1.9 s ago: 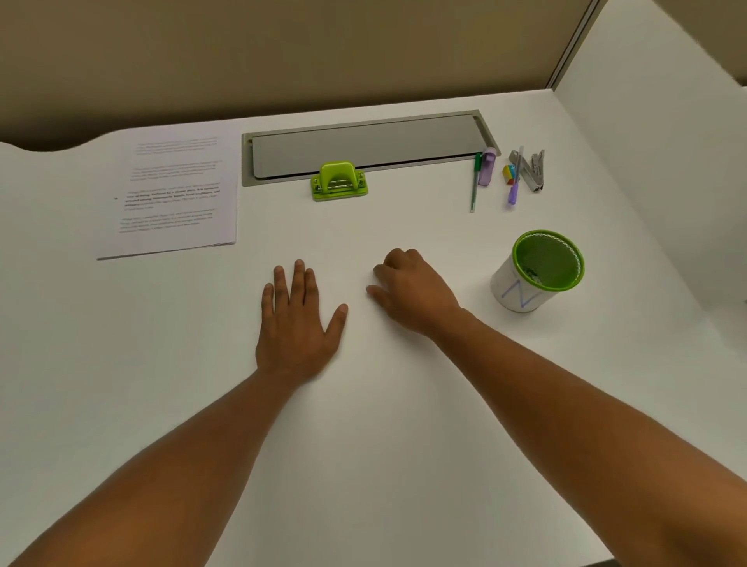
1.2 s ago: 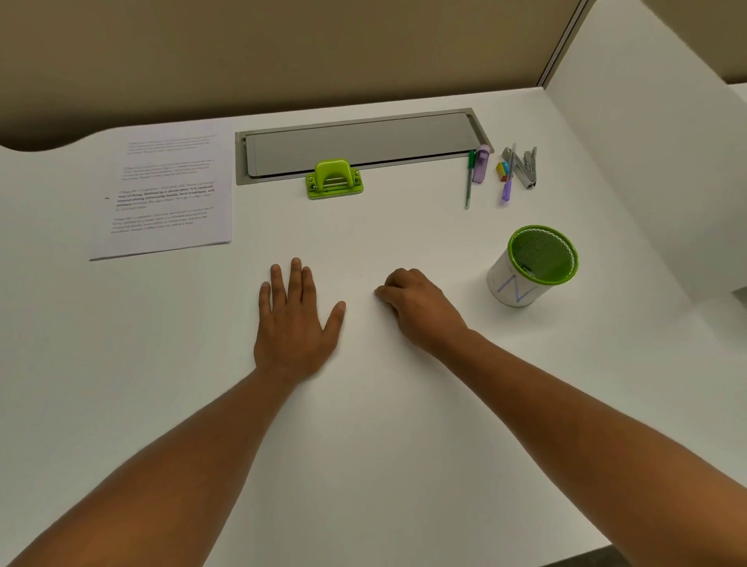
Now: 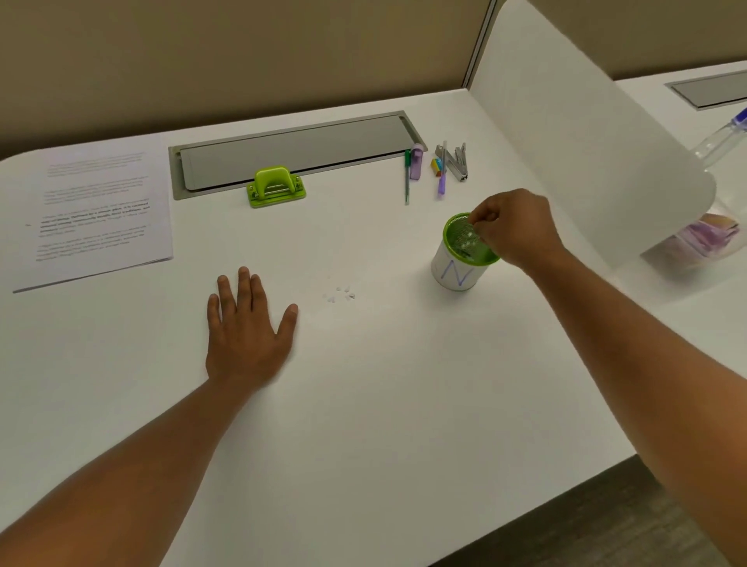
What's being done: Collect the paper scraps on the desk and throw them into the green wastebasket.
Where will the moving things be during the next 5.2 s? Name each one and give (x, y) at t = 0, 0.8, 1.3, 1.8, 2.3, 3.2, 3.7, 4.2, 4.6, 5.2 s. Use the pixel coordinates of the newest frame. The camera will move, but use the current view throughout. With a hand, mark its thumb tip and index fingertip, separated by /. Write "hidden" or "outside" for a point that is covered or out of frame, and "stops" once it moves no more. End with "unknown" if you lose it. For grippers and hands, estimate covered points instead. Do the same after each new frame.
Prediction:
small white paper scraps: (469, 240) (330, 294) (332, 294) (334, 294) (333, 299) (354, 265) (465, 211) (351, 297) (351, 297) (345, 300)
right hand: (487, 221)/(471, 219) (379, 247)/(369, 242) (345, 297)/(321, 277) (366, 300)/(352, 287) (360, 293)/(353, 277) (353, 270)/(349, 268) (463, 210)/(460, 208) (486, 214)/(475, 209) (400, 241)/(397, 237) (357, 300)/(354, 304)

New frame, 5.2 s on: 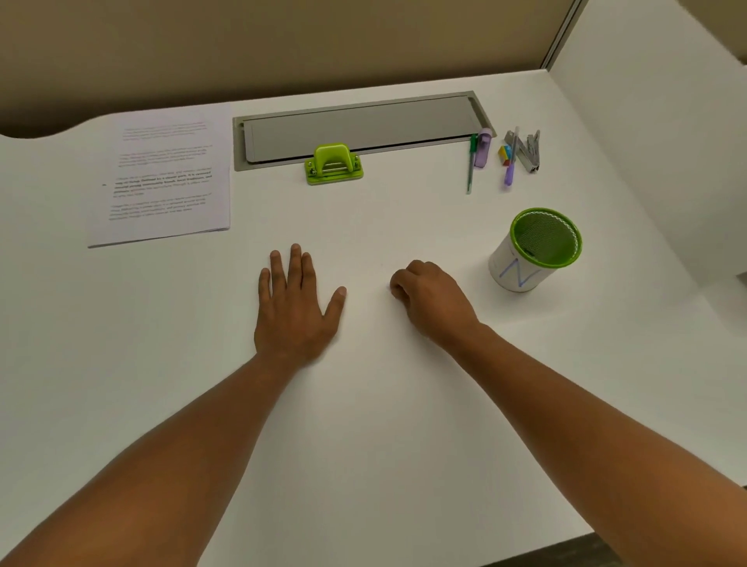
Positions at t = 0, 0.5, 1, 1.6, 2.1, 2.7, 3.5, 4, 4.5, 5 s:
small white paper scraps: (393, 289) (445, 236) (544, 221) (395, 284) hidden hidden (405, 285) (397, 291) (514, 205) (544, 230)
right hand: (407, 290)/(403, 294) (444, 231)/(442, 236) (558, 217)/(545, 214) (524, 205)/(513, 199) (385, 272)/(362, 254) (384, 260)/(361, 237) (415, 284)/(417, 279) (412, 288)/(408, 292) (515, 206)/(513, 208) (563, 219)/(554, 216)

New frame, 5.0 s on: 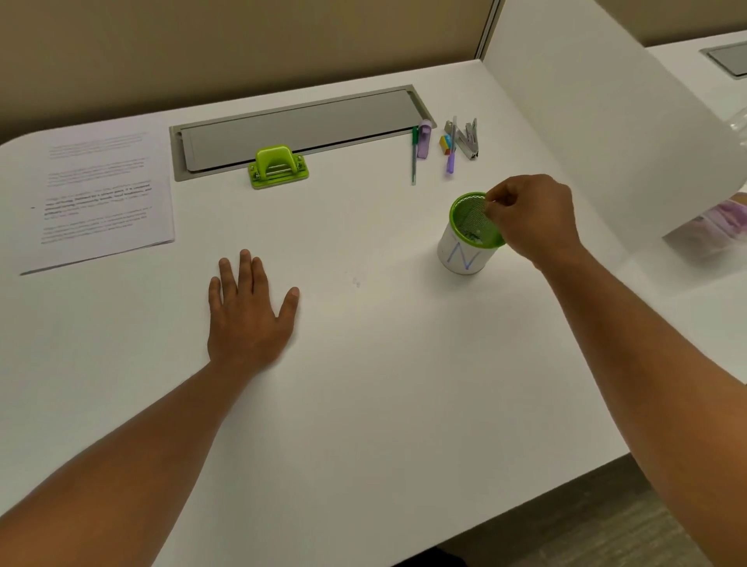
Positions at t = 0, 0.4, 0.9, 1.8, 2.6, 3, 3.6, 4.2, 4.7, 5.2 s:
small white paper scraps: (482, 213) (356, 283) (357, 283) (359, 284) (488, 201) (365, 281) (362, 283) (391, 241) (467, 219) (366, 285)
right hand: (495, 200)/(487, 198) (488, 195)/(481, 188) (364, 266)/(350, 260) (380, 286)/(369, 285) (499, 198)/(487, 192) (455, 207)/(447, 205) (372, 280)/(374, 283) (398, 232)/(397, 238) (498, 200)/(485, 196) (387, 261)/(378, 257)

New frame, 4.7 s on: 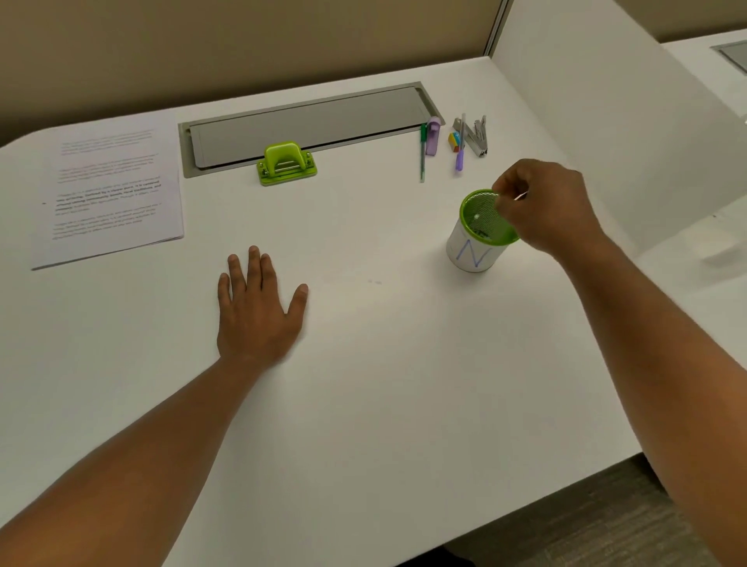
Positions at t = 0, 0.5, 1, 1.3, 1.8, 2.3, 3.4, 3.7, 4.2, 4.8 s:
small white paper scraps: (477, 216) (376, 282) (371, 278) (386, 277) (382, 282) (464, 193) (390, 278) (385, 285) stops
right hand: (509, 197)/(496, 192) (397, 258)/(388, 254) (375, 270)/(384, 275) (393, 274)/(392, 279) (391, 277)/(397, 281) (466, 182)/(464, 191) (394, 274)/(393, 277) (391, 277)/(395, 282) (427, 230)/(433, 234) (441, 227)/(434, 220)

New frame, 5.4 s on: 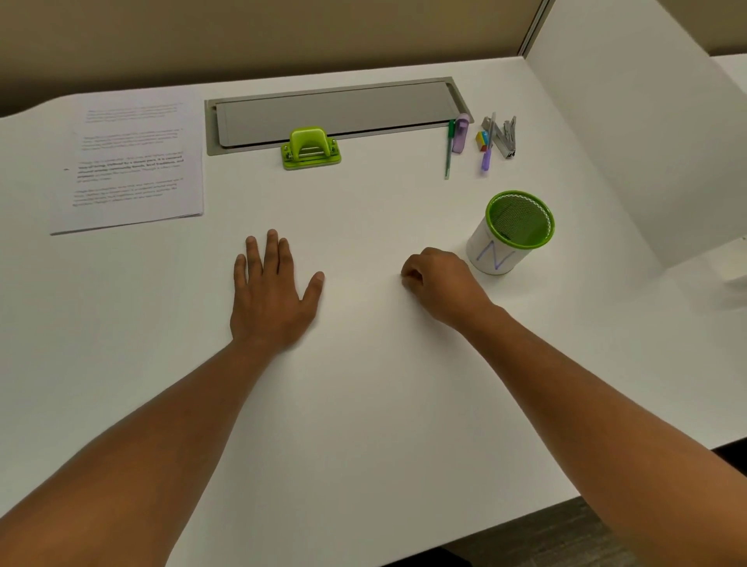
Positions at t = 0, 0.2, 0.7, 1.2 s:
small white paper scraps: (403, 276) (403, 280) (523, 198) hidden
right hand: (409, 275)/(407, 277) (413, 271)/(415, 275) (529, 192)/(523, 194) (539, 189)/(529, 182)

